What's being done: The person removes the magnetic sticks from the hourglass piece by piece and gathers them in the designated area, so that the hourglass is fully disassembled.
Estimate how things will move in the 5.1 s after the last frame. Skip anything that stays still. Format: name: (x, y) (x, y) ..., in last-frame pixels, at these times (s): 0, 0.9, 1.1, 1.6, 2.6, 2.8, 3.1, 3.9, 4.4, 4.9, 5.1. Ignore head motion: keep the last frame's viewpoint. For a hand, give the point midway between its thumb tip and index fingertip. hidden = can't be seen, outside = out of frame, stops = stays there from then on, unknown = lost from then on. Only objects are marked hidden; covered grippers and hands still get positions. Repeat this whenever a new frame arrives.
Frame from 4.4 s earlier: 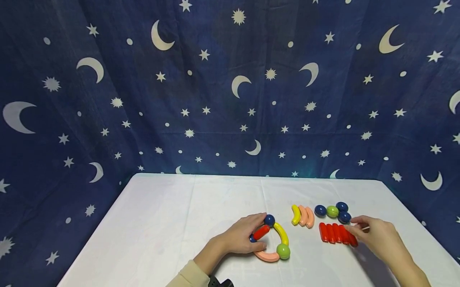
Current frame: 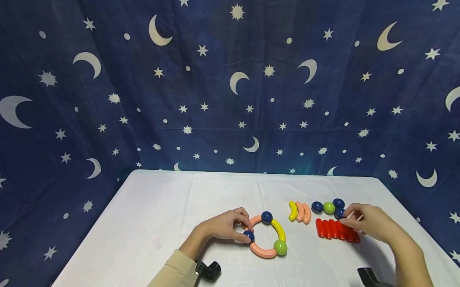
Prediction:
green magnetic ball: (280, 248) (278, 249) (278, 249) (281, 247) (312, 216) (346, 203) (355, 209) (350, 211) stops
right hand: (342, 224) (276, 257) (276, 257) (275, 255) (310, 219) (345, 204) (359, 210) (355, 213) (358, 211) (312, 199) (282, 215)

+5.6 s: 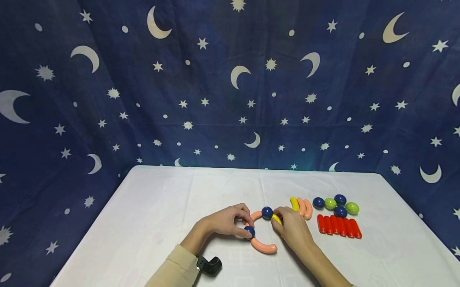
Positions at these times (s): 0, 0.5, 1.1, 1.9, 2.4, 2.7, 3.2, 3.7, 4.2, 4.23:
yellow curved magnetic stick: (278, 220) (283, 224) (285, 204) stops
dark blue magnetic ball: (267, 212) (267, 212) (267, 212) (267, 212) (267, 213) (268, 213) (267, 215) (292, 194) (322, 191) (322, 191)
left hand: (253, 234) (253, 235) (253, 235) (253, 235) (253, 235) (255, 226) (257, 222) stops
right hand: (275, 219) (281, 215) (285, 196) (284, 199) (266, 214) (265, 217) (264, 220) (288, 194) (323, 190) (323, 191)

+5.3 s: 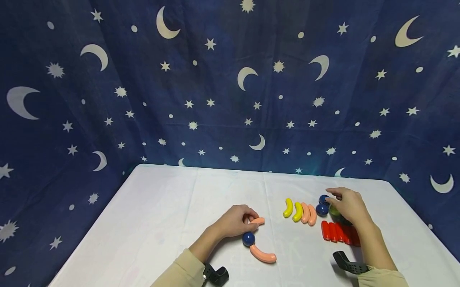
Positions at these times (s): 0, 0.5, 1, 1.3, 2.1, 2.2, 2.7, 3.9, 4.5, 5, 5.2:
pink curved magnetic stick: (262, 257) (253, 247) (253, 244) (255, 245) (283, 204) (284, 204) stops
dark blue magnetic ball: (249, 239) (249, 239) (242, 237) (242, 237) (243, 237) (243, 236) (243, 236) (242, 236) (240, 236) (239, 226) (239, 226)
left hand: (260, 225) (255, 220) (251, 231) (250, 232) (251, 233) (251, 233) (251, 233) (250, 232) (248, 229) (243, 230) (243, 230)
right hand: (328, 198) (252, 247) (252, 245) (255, 246) (285, 196) (285, 197) (283, 196) (283, 208) (253, 224) (248, 226) (249, 226)

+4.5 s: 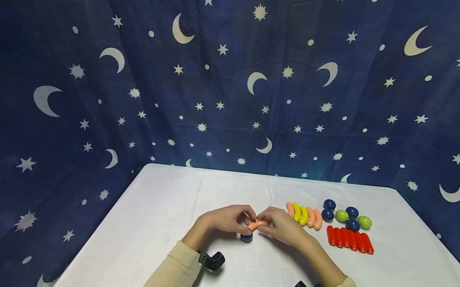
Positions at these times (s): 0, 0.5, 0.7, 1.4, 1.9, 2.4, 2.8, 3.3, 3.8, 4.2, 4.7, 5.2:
pink curved magnetic stick: (257, 225) (257, 225) (258, 226) (283, 208) (284, 210) (284, 209) (286, 210) (290, 212) stops
dark blue magnetic ball: (247, 236) (246, 227) (246, 226) (246, 227) (247, 227) (247, 227) (247, 228) (247, 226) (249, 233) (256, 234) stops
left hand: (254, 230) (249, 231) (249, 231) (251, 233) (251, 233) (251, 233) (251, 233) (255, 230) (255, 234) (260, 235) (249, 228) (229, 220)
right hand: (259, 225) (254, 227) (255, 228) (279, 202) (282, 203) (280, 209) (282, 211) (280, 207) (277, 216) (267, 234) (260, 238) (261, 235)

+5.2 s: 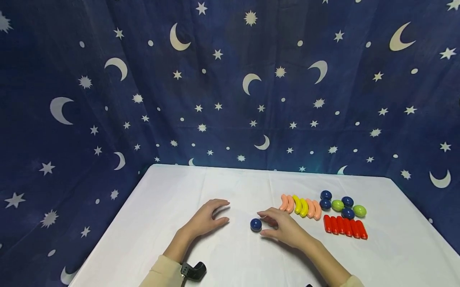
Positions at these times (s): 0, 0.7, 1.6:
dark blue magnetic ball: (256, 225) (278, 209) hidden
right hand: (260, 226) (280, 212) unknown

